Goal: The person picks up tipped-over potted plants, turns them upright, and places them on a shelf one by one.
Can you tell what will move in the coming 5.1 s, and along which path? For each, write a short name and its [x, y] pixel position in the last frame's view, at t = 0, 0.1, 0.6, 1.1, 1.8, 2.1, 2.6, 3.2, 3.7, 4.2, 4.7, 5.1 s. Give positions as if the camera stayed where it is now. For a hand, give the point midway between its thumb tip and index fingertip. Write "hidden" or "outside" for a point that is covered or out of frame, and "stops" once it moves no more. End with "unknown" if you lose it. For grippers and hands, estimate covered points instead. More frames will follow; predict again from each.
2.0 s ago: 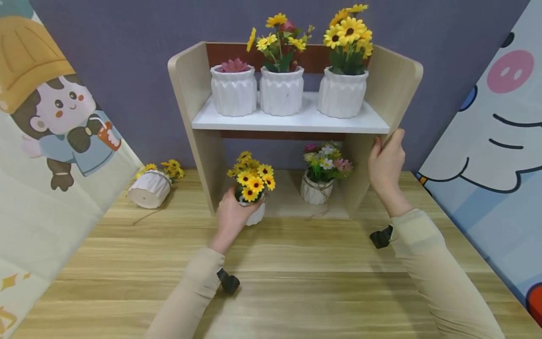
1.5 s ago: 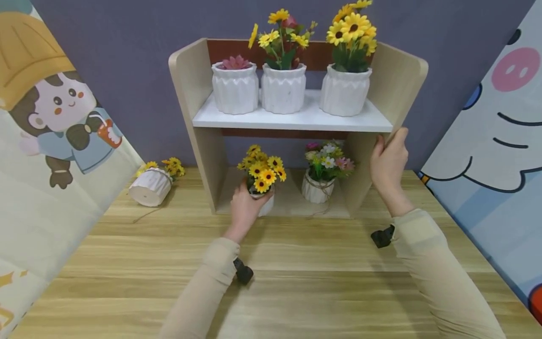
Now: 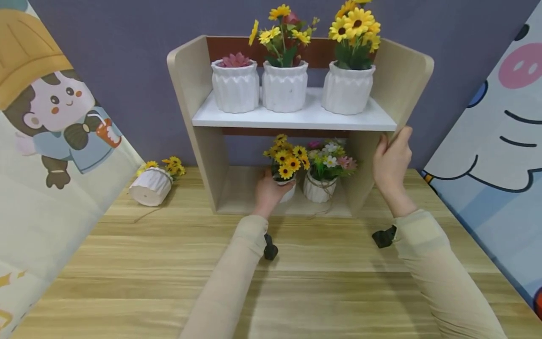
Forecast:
left hand: [285, 174] [286, 174] [289, 171] [288, 174] [264, 184] [255, 191] [237, 199] [203, 203] [182, 190] [167, 173] [158, 181] [166, 178]

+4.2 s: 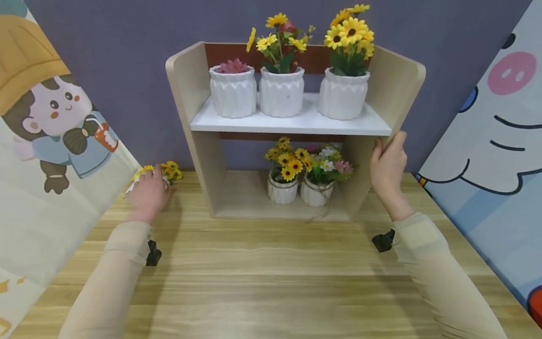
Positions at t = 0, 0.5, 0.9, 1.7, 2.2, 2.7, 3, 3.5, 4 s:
white pot of yellow flowers: [153, 184] [155, 184] [155, 182] [155, 182] [149, 184] [143, 189] [150, 190] stops
left hand: [164, 177] [156, 185] [163, 182] [159, 184] [147, 189] [139, 197] [146, 199] [147, 200] [146, 191]

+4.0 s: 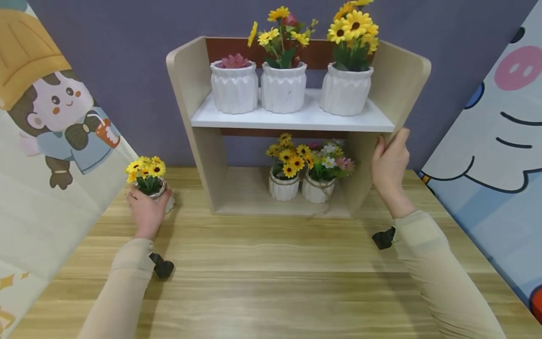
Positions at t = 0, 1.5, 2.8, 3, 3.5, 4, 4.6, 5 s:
white pot of yellow flowers: [152, 188] [173, 204] [209, 221] [218, 218] [236, 209] [250, 198] [249, 184] [248, 178]
left hand: [148, 188] [168, 200] [207, 218] [217, 215] [236, 207] [251, 194] [250, 179] [248, 172]

